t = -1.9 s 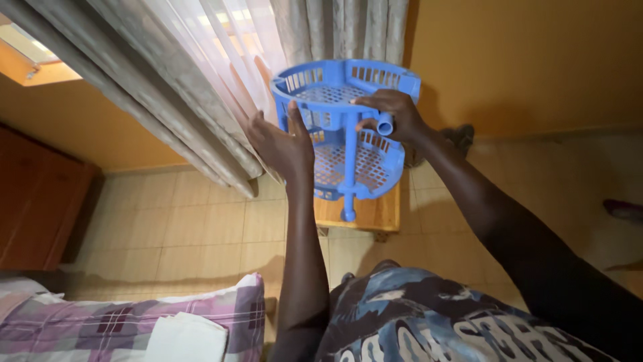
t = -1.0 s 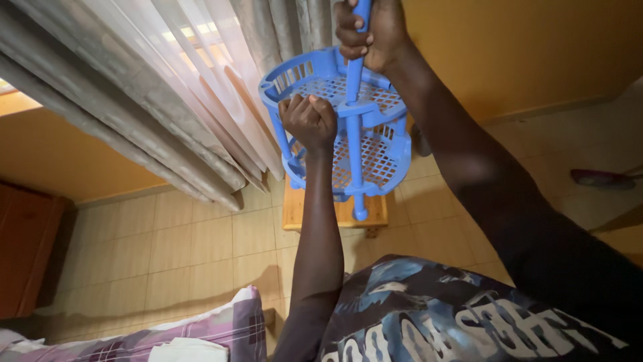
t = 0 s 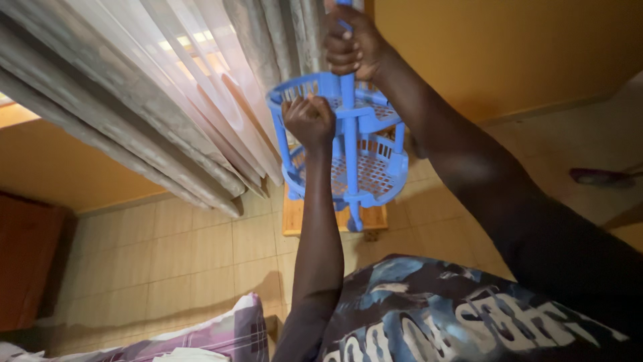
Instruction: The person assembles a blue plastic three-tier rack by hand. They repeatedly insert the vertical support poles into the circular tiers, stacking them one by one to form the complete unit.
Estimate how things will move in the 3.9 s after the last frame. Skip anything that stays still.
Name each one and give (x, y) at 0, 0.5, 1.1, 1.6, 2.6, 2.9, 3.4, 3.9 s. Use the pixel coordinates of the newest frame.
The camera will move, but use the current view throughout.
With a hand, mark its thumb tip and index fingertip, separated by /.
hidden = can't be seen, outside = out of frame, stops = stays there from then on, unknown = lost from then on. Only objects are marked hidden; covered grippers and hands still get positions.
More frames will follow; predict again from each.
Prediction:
blue plastic tiered rack: (342, 143) (347, 147) (338, 134) (324, 133) (358, 128) (367, 113) (369, 111) (364, 125)
blue plastic support pole: (346, 52) (340, 57) (331, 53) (327, 60) (271, 32) (279, 45) (280, 28) (274, 18)
blue plastic support pole: hidden hidden hidden (348, 90) (428, 14) (416, 8) (435, 10) (411, 1)
left hand: (313, 95)/(323, 113) (304, 98)/(315, 118) (299, 102)/(313, 120) (292, 106)/(304, 124) (246, 75)/(275, 88) (305, 101)/(308, 111) (358, 100)/(342, 101) (348, 78)/(350, 102)
right hand: (333, 3)/(350, 37) (317, 27)/(330, 51) (307, 32)/(323, 57) (353, 97)/(355, 79) (448, 1)/(426, 12) (434, 10)/(417, 8) (449, 15)/(437, 6) (426, 11)/(417, 8)

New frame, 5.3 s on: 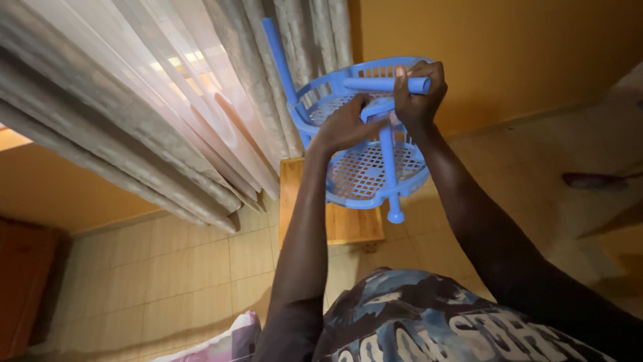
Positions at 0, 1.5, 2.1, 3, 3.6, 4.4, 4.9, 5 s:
blue plastic tiered rack: (362, 133) (334, 126) (336, 139) (321, 139) (334, 120) (431, 89) (466, 81) (472, 80)
blue plastic support pole: (279, 60) (251, 74) (256, 97) (242, 104) (257, 47) outside outside (423, 4)
blue plastic support pole: (387, 85) (356, 59) (352, 76) (339, 84) (331, 72) (391, 56) (398, 61) (397, 61)
left hand: (383, 113)/(373, 96) (371, 138)/(346, 128) (371, 144)/(350, 136) (357, 144)/(339, 136) (330, 143)/(318, 114) (448, 122)/(460, 110) (461, 125)/(472, 112) (461, 125)/(475, 111)
right hand: (399, 67)/(414, 73) (330, 18)/(344, 38) (332, 60)/(355, 82) (335, 72)/(334, 78) (387, 88)/(380, 95) (474, 99)/(473, 102) (571, 125)/(533, 131) (590, 132)/(571, 139)

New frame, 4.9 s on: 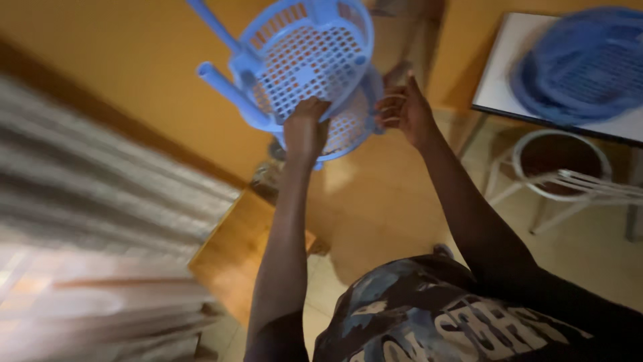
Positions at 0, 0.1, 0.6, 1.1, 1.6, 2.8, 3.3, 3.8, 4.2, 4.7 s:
blue plastic tiered rack: (306, 80) (310, 78) (359, 67) (360, 67) (304, 120) (182, 216) (172, 225) (190, 241) (186, 247) (201, 241)
blue plastic support pole: (214, 24) (218, 30) (282, 19) (285, 8) (215, 59) (25, 177) (24, 185) (59, 184) (54, 190) (76, 192)
blue plastic support pole: (233, 94) (231, 94) (272, 86) (265, 80) (192, 112) outside outside (17, 253) (29, 249) (67, 246)
blue plastic support pole: hidden hidden (466, 73) (504, 93) (355, 31) (182, 94) (185, 117) (156, 151) (165, 153) (190, 156)
left hand: (327, 121)/(329, 105) (327, 121)/(330, 105) (366, 111)/(370, 100) (364, 121)/(366, 112) (303, 155)/(301, 143) (174, 248)/(164, 230) (158, 267)/(150, 251) (169, 264)/(159, 251) (174, 263)/(166, 247) (191, 258)/(186, 245)
right hand: (410, 75)/(386, 91) (426, 71)/(417, 81) (478, 68)/(487, 64) (475, 104)/(485, 89) outside/(355, 7) (211, 106)/(198, 90) (157, 71)/(168, 77) (120, 99)/(115, 133) (123, 131)/(125, 120) (151, 148)/(175, 162)

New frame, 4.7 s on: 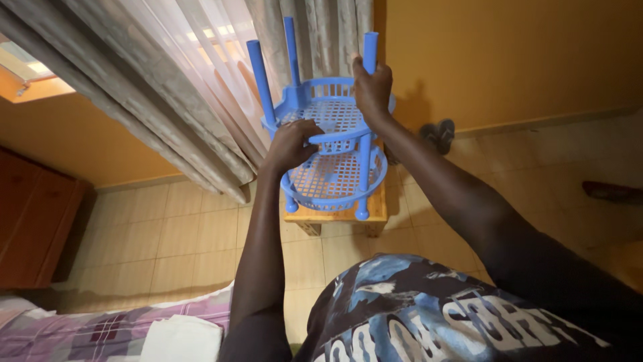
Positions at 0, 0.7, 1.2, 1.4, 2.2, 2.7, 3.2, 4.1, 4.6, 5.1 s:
blue plastic tiered rack: (332, 144) (332, 135) (336, 147) (344, 150) (331, 129) (352, 101) (401, 102) (503, 102) (595, 108) (563, 99)
blue plastic support pole: (292, 51) (303, 33) (308, 38) (313, 35) (332, 21) (376, 15) (443, 5) (592, 21) (637, 19) outside
blue plastic support pole: (262, 83) (244, 56) (246, 65) (257, 66) (244, 37) (285, 29) (350, 19) (476, 3) (581, 13) outside
blue plastic support pole: (369, 78) (340, 50) (333, 53) (337, 55) (293, 52) (283, 77) (333, 55) (426, 56) (504, 50) (474, 39)
left hand: (317, 150)/(321, 139) (295, 134)/(297, 110) (296, 98)/(309, 119) (301, 97)/(313, 118) (256, 89)/(275, 103) (380, 102)/(365, 84) (403, 130)/(404, 112) (489, 148)/(493, 130) (559, 158)/(565, 139) (531, 146)/(535, 127)
right hand: (353, 53)/(357, 75) (345, 135)/(358, 106) (356, 8)/(327, 36) (319, 7)/(329, 40) (375, 131)/(380, 101) (365, 117)/(366, 112) (404, 125)/(407, 104) (628, 162)/outside outside outside

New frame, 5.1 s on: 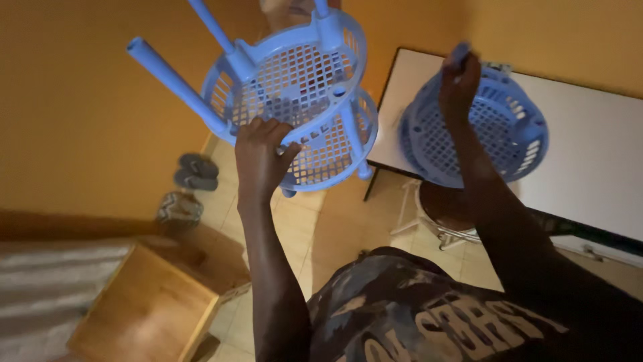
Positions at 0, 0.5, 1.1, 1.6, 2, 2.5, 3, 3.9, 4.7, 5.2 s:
blue plastic tiered rack: (293, 103) (220, 181) (101, 288) (60, 323) (65, 311) (75, 323) (57, 342) (97, 321) (2, 354) (23, 263)
blue plastic support pole: (321, 8) (232, 58) (101, 112) outside outside outside outside (70, 154) outside (55, 133)
blue plastic support pole: (211, 25) (122, 87) outside outside outside outside outside hidden outside outside
blue plastic support pole: (178, 87) (96, 132) outside outside outside outside outside outside outside outside
blue plastic support pole: (459, 60) (256, 81) (69, 157) (35, 178) (39, 177) outside outside outside outside outside
left hand: (301, 150)/(292, 136) (235, 192)/(224, 179) (122, 270)/(91, 252) (111, 284)/(77, 273) (117, 279)/(85, 270) (76, 321)/(23, 317) outside/(8, 309) outside/(59, 295) outside outside/(3, 310)
right hand: (433, 68)/(437, 54) (259, 9)/(257, 40) (31, 78)/(53, 115) (11, 155)/(47, 175) (25, 164)/(58, 180) (113, 239)/(74, 211) (95, 288)/(74, 247) outside (104, 152)/(119, 177) (115, 184)/(114, 183)

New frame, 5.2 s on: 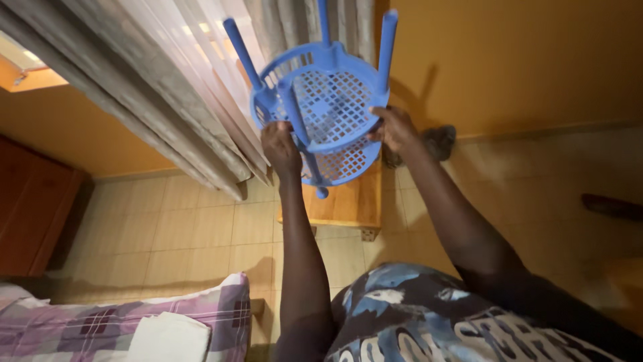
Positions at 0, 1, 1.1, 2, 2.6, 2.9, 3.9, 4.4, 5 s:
blue plastic tiered rack: (321, 113) (333, 137) (336, 138) (313, 160) (313, 160) (313, 160) (313, 160) (297, 164) (290, 174)
blue plastic support pole: (386, 52) (375, 141) (375, 143) hidden hidden hidden hidden (325, 152) (314, 181)
blue plastic support pole: (325, 22) (352, 90) (354, 93) hidden hidden hidden hidden (308, 114) (309, 130)
blue plastic support pole: (243, 54) (297, 111) (299, 113) hidden hidden hidden (272, 115) (259, 133) (255, 140)
blue plastic support pole: (294, 113) (308, 159) (310, 161) hidden hidden hidden hidden (270, 179) (255, 193)
round blue basket tier: hidden hidden hidden outside outside outside (354, 117) (390, 93) (329, 100)
left hand: (280, 123)/(291, 130) (317, 163)/(312, 157) (318, 165)/(313, 158) (510, 153)/(511, 148) outside/(618, 239) (619, 202)/(606, 193) (343, 138)/(330, 140) (351, 156)/(326, 153) (319, 179)/(316, 184)
right hand: (373, 107)/(369, 106) (357, 159)/(362, 154) (358, 159)/(362, 154) (565, 180)/(563, 179) outside outside (369, 171)/(367, 154) (400, 126)/(396, 124) (356, 143)/(356, 138)

